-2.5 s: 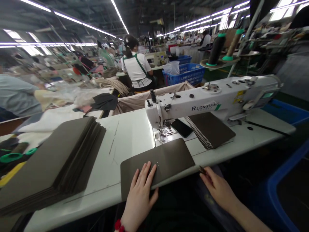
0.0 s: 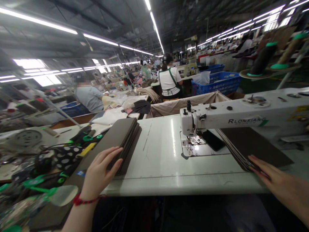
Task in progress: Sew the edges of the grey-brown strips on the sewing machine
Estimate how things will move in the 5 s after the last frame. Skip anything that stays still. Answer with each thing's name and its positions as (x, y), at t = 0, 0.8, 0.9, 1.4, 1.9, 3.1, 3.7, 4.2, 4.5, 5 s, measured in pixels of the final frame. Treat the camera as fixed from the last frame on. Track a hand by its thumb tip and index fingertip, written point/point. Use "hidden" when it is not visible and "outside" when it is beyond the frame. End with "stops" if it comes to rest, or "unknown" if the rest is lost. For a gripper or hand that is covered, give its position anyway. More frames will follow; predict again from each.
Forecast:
grey-brown fabric strip: (106, 147) (113, 142) stops
grey-brown fabric strip: (255, 146) (180, 184) (179, 180) (185, 170) (185, 168) (182, 153) (179, 140) (176, 132) (176, 127) (176, 127)
small thread snips: (258, 169) (197, 158) (195, 154) stops
left hand: (120, 161)/(122, 150) (179, 181)/(184, 169) (177, 175)/(182, 163) (187, 165)/(191, 152) (186, 164)/(190, 152) (184, 160)/(187, 151) (183, 160)/(187, 151) (183, 158)/(185, 147) stops
right hand: (260, 170)/(254, 158) (201, 160)/(192, 152) (200, 156)/(191, 147) stops

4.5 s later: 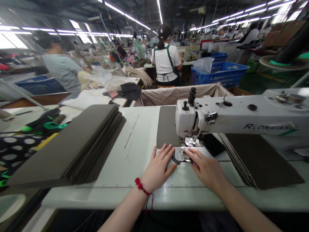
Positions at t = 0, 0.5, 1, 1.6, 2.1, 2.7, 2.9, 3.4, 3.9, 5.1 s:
grey-brown fabric strip: (169, 125) (169, 125) (169, 125) (157, 147) (143, 197) (179, 186) (179, 186) (177, 185) (194, 200) (71, 140)
small thread snips: (191, 162) (191, 162) (193, 162) hidden hidden (230, 216) (228, 214) (249, 216) (284, 218) hidden
left hand: (176, 165)/(177, 148) (176, 165)/(177, 149) (176, 161)/(175, 145) (171, 153)/(162, 143) (134, 226)/(150, 199) (174, 209)/(182, 190) (173, 209)/(181, 190) (172, 207)/(180, 190) (140, 202)/(146, 191) (56, 176)/(69, 158)
right hand: (195, 163)/(186, 151) (195, 162)/(186, 151) (195, 163)/(187, 150) (195, 166)/(189, 155) (250, 230)/(239, 212) (230, 224)/(228, 221) (229, 220)/(228, 220) (244, 220)/(240, 213) (261, 214)/(259, 221) unknown

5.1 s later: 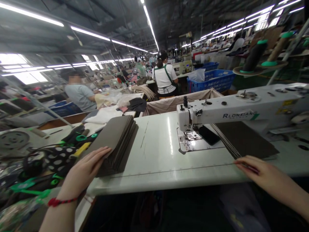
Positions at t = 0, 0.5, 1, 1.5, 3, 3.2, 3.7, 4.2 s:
grey-brown fabric strip: (246, 139) (246, 138) (192, 179) (174, 163) (181, 164) (181, 163) (179, 159) (179, 149)
small thread snips: hidden (256, 159) (219, 153) (193, 149) stops
left hand: (105, 161)/(110, 150) (156, 172)/(162, 161) (194, 182)/(199, 167) (175, 163)/(179, 153) (180, 156)/(184, 149) stops

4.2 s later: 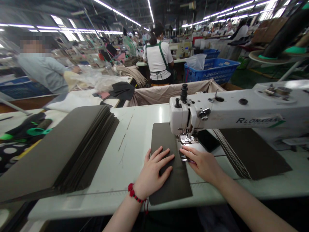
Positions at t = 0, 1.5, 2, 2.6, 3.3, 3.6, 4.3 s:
grey-brown fabric strip: (169, 158) (164, 123) (164, 123) (164, 123) (152, 158) (146, 198) (171, 192)
small thread snips: (187, 159) (187, 160) (188, 160) (190, 160) (190, 158) (197, 156) (230, 210)
left hand: (170, 167)/(175, 157) (172, 164)/(171, 148) unknown
right hand: (192, 161)/(181, 150) (192, 160)/(181, 150) (192, 160)/(181, 150) (192, 161)/(181, 151) (192, 161)/(183, 151) (197, 160)/(191, 154) (227, 213)/(225, 216)

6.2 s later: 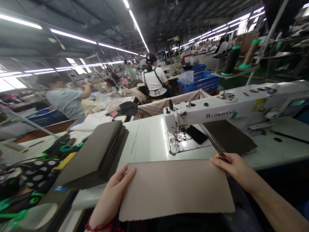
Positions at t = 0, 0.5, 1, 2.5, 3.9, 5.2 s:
grey-brown fabric strip: (176, 189) (167, 190) (168, 190) (173, 204) (125, 165) (156, 183)
small thread snips: (224, 157) (213, 158) (210, 163) (194, 177) (203, 183) (175, 183)
left hand: (135, 171)/(138, 168) (129, 162)/(131, 166) (136, 166)/(139, 166) (167, 181)/(169, 183) (124, 184)/(127, 168) (154, 189)/(158, 184)
right hand: (213, 159)/(216, 168) (204, 162)/(206, 169) (202, 164)/(205, 163) (184, 184)/(182, 186) (193, 180)/(189, 178) (171, 186)/(171, 183)

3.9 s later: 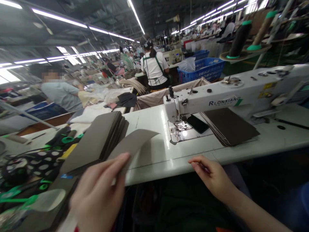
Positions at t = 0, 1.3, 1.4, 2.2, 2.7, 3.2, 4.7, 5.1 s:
grey-brown fabric strip: (125, 152) (160, 171) (160, 171) (159, 174) (167, 162) (167, 163) (166, 164) (163, 163)
small thread snips: (205, 169) (176, 169) (176, 170) (174, 170) (180, 174) (190, 175) (185, 183) (181, 176)
left hand: (125, 171)/(127, 155) (155, 175)/(159, 170) (155, 175)/(159, 170) (162, 177)/(165, 175) (166, 192)/(171, 182) (164, 185)/(169, 187) (165, 197)/(171, 192) (163, 191)/(166, 183)
right hand: (194, 166)/(190, 165) (172, 172)/(172, 170) (172, 172)/(172, 170) (171, 174)/(173, 176) (174, 180)/(176, 180) (178, 178)/(181, 184) (180, 188)/(181, 188) (172, 181)/(175, 183)

